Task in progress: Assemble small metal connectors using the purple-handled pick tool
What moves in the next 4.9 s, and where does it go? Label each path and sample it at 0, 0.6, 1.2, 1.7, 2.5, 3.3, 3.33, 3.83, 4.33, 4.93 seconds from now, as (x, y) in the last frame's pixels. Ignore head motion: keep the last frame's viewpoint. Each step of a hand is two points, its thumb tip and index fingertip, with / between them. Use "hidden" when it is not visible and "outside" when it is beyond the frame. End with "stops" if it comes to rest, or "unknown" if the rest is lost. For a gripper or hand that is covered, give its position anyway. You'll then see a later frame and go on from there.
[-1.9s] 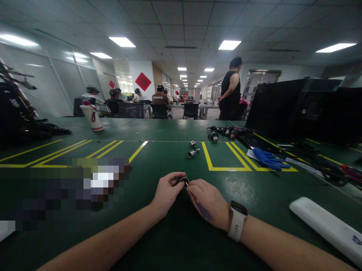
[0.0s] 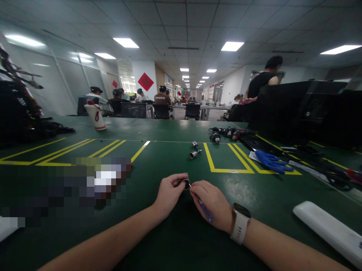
purple-handled pick tool: (203, 206) (203, 208) (205, 208) (207, 184) (225, 158) (228, 158) (228, 158) (224, 160) stops
small metal connector: (186, 184) (186, 184) (186, 185) (202, 177) hidden (222, 160) (223, 160) hidden hidden hidden
small metal connector: (195, 154) (195, 154) (195, 154) (195, 154) (195, 153) (209, 164) (210, 164) (216, 166) stops
small metal connector: (195, 145) (195, 145) (195, 145) (195, 145) (195, 145) (195, 145) (195, 145) (195, 145) (192, 156) (185, 177)
left hand: (186, 182)/(190, 175) (187, 182)/(190, 175) (187, 184)/(191, 177) (192, 186)/(191, 171) (195, 154)/(193, 150) (215, 172)/(214, 160) (216, 172)/(214, 160) (215, 159)/(210, 154) unknown
right hand: (194, 196)/(188, 195) (194, 197)/(188, 196) (194, 196)/(188, 195) (203, 181)/(200, 179) (221, 157)/(221, 153) (221, 157)/(221, 153) (221, 157)/(221, 153) (217, 157)/(218, 160) stops

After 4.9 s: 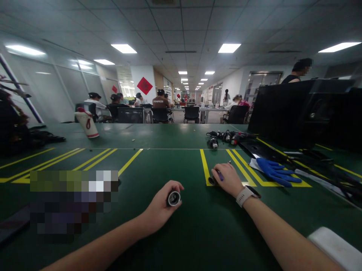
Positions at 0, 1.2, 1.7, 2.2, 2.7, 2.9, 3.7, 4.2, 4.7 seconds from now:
purple-handled pick tool: (221, 175) (193, 191) (190, 198) (189, 198) (180, 194) (180, 189) (181, 191) (178, 196) (178, 195)
small metal connector: (212, 180) (178, 149) stops
small metal connector: (174, 199) (166, 195) (166, 195) (165, 195) (158, 196) stops
left hand: (179, 201)/(181, 193) (176, 196)/(172, 197) (172, 195)/(170, 197) (170, 196)/(169, 198) (164, 198)/(164, 194) (164, 195)/(163, 196) (165, 198)/(163, 200) stops
right hand: (213, 170)/(214, 174) (180, 191)/(179, 191) (178, 195)/(175, 196) (175, 196)/(174, 195) (166, 195)/(170, 193) (164, 191)/(169, 190) (170, 186)/(170, 194) (164, 195)/(168, 198) (167, 195)/(168, 198)

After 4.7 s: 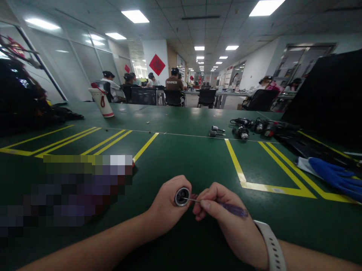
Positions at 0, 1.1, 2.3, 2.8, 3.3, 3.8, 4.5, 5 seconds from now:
purple-handled pick tool: (219, 205) (221, 207) (222, 212) (221, 211) (223, 219) (223, 214) (220, 209) (220, 214)
small metal connector: (182, 196) (181, 197) (182, 199) (183, 200) (184, 201) (185, 205) (183, 201) (184, 200)
left hand: (190, 197)/(187, 202) (191, 198)/(187, 202) (190, 200)/(188, 204) (189, 201)/(188, 205) (189, 202)/(189, 204) (188, 204)/(191, 207) (189, 202)/(188, 205) (189, 201)/(189, 204)
right hand: (201, 202)/(203, 206) (206, 202)/(207, 210) (205, 202)/(203, 214) (204, 201)/(202, 213) (205, 207)/(203, 220) (204, 201)/(205, 219) (203, 199)/(203, 214) (203, 201)/(204, 218)

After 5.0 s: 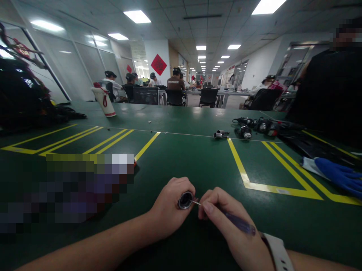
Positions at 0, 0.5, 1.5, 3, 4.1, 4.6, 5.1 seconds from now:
purple-handled pick tool: (224, 215) (224, 210) (224, 210) (223, 212) (222, 205) (222, 209) (222, 206)
right hand: (206, 202)/(207, 220) (207, 198)/(208, 214) (207, 199)/(206, 214) (206, 200)/(206, 216) (206, 196)/(204, 209) (205, 199)/(204, 214) (207, 197)/(205, 210)

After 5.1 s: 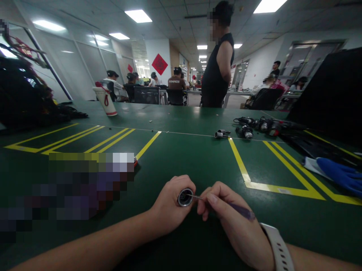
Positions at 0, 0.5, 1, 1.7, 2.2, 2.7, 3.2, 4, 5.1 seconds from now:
purple-handled pick tool: (223, 204) (223, 203) (225, 209) (225, 209) (222, 202) (223, 202) (223, 208) (228, 220) (222, 206)
small metal connector: (186, 197) (186, 197) (187, 201) (186, 197) (185, 197) (185, 198) (187, 201) (189, 205) (186, 199)
left hand: (192, 198)/(192, 202) (191, 200)/(191, 203) (190, 202)/(192, 206) (191, 199)/(191, 202) (192, 198)/(191, 202) (191, 199)/(191, 202) (192, 201)/(192, 204) (194, 206)/(195, 209) (191, 199)/(191, 203)
right hand: (208, 195)/(206, 208) (207, 194)/(206, 208) (208, 198)/(207, 214) (208, 198)/(206, 213) (209, 192)/(209, 205) (208, 194)/(206, 208) (207, 197)/(205, 212) (208, 206)/(207, 226) (208, 196)/(207, 210)

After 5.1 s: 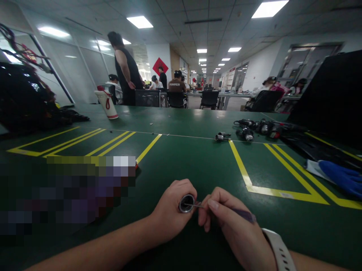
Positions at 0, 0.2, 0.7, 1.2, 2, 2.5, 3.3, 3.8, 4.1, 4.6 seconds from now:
purple-handled pick tool: (224, 211) (222, 207) (223, 207) (228, 217) (228, 221) (229, 215) (219, 228) (225, 189) (253, 158) (247, 157)
small metal connector: (187, 203) (187, 203) (186, 201) (189, 208) (187, 206) (186, 203) (195, 214) (211, 173) (248, 153) hidden
left hand: (193, 204)/(193, 208) (192, 204)/(193, 208) (192, 202)/(192, 207) (190, 209)/(193, 212) (193, 208)/(193, 212) (194, 204)/(192, 208) (200, 225)/(206, 202) (193, 205)/(197, 172) (196, 211)/(205, 182) (199, 210)/(208, 186)
right hand: (209, 200)/(208, 215) (208, 198)/(210, 212) (210, 197)/(209, 212) (208, 204)/(205, 220) (207, 206)/(205, 224) (211, 204)/(208, 220) (197, 232)/(202, 231) (218, 185)/(211, 185) (253, 159)/(249, 157) (243, 153)/(243, 154)

